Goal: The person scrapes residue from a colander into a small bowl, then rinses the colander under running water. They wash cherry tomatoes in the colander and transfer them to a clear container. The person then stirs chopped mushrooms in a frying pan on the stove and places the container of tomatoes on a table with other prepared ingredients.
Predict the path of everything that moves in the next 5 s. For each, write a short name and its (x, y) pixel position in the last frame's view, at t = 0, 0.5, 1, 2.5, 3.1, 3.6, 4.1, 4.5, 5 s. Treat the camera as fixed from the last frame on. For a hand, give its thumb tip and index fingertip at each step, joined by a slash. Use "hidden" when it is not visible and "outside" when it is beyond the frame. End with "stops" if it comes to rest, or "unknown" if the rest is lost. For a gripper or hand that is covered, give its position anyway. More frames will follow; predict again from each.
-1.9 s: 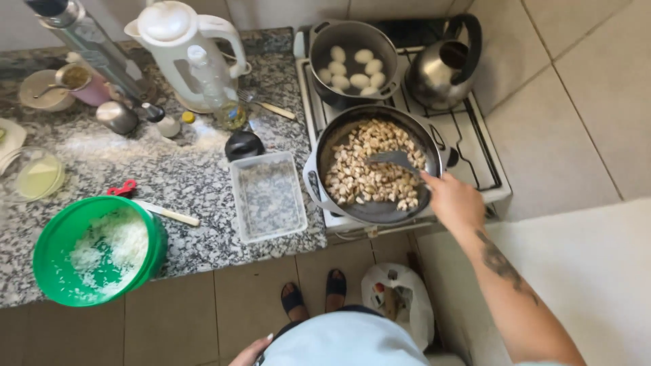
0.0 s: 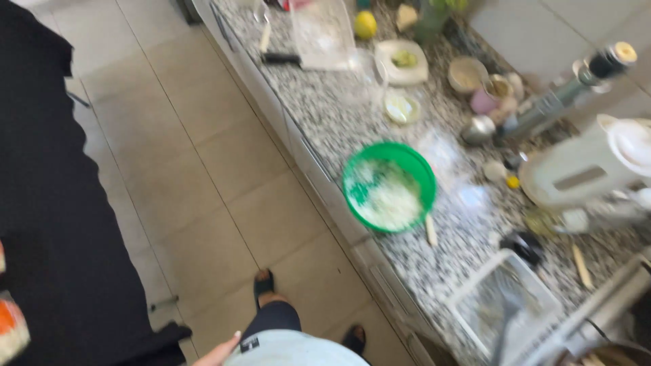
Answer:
left hand: (244, 331)/(246, 345) (28, 19)/(78, 48) outside outside outside outside outside outside outside

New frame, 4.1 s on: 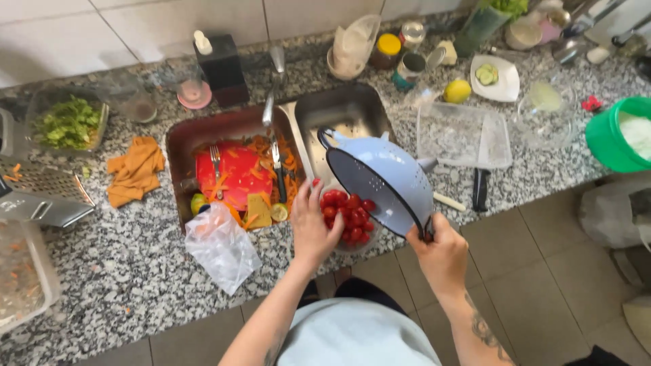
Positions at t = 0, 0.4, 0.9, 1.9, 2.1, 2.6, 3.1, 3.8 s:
light blue enamel colander: (381, 183) (412, 167) (464, 139) (360, 132) (361, 137) (378, 139) hidden hidden
round clear plastic container: (347, 220) (351, 220) (351, 220) (351, 220) (358, 218) (348, 223) (470, 356) outside
bunch of red cherry tomatoes: (347, 217) (350, 219) (350, 219) (350, 219) (359, 217) (346, 223) (466, 351) outside
left hand: (338, 219)/(320, 187) (309, 197)/(309, 179) (336, 148)/(339, 150) (344, 184)/(345, 170) (364, 222)/(369, 207) (330, 224)/(331, 200) (446, 343)/(479, 324) outside
right hand: (417, 229)/(431, 244) (441, 213)/(451, 231) (480, 191)/(474, 190) (373, 160)/(381, 163) (368, 172)/(367, 175) (398, 213)/(393, 213) outside outside

